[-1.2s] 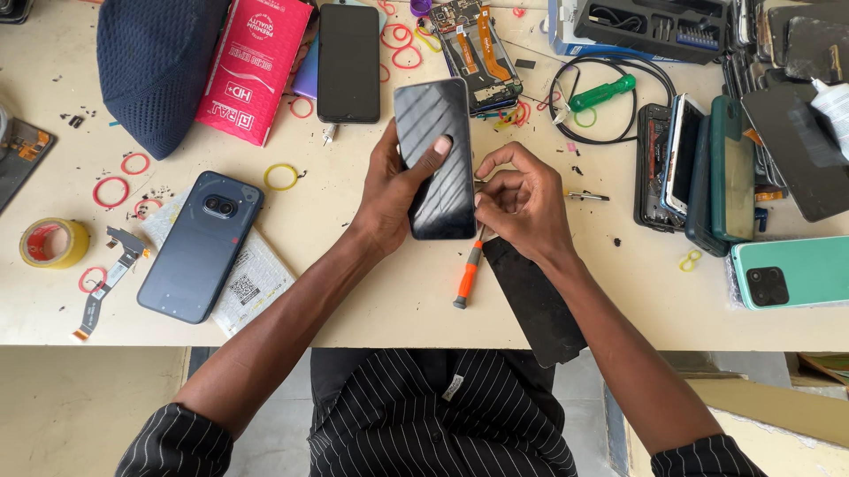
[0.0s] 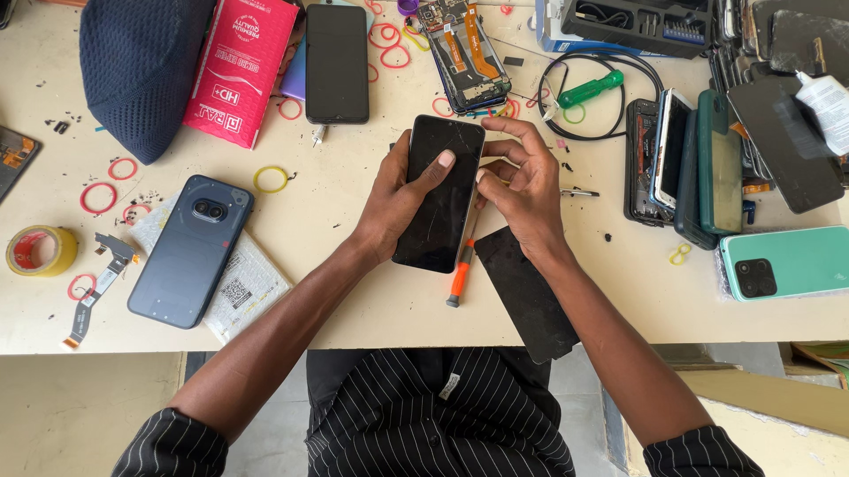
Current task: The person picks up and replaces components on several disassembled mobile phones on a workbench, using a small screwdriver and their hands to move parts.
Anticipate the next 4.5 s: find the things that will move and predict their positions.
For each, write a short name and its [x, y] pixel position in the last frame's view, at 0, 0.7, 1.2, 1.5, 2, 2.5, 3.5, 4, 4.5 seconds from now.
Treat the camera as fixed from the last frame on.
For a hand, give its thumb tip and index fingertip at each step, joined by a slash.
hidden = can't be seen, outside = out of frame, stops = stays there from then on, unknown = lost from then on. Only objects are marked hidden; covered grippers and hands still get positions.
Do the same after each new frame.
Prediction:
black smartphone with cracked screen: [439, 193] [442, 198] [442, 202] [438, 212] [431, 219] [429, 152] [409, 157] [407, 156] [401, 165]
left hand: [450, 151]/[440, 145] [448, 150]/[452, 151] [452, 151]/[452, 141] [461, 169]/[460, 175] [462, 220]/[460, 175] [414, 130]/[372, 120] [416, 141]/[356, 111] [419, 144]/[353, 108] [408, 134]/[351, 121]
right hand: [479, 175]/[488, 124] [483, 177]/[483, 117] [495, 165]/[482, 133] [500, 163]/[481, 147] [490, 171]/[473, 152] [468, 195]/[475, 131] [481, 179]/[466, 162] [481, 189]/[463, 173] [475, 206]/[453, 174]

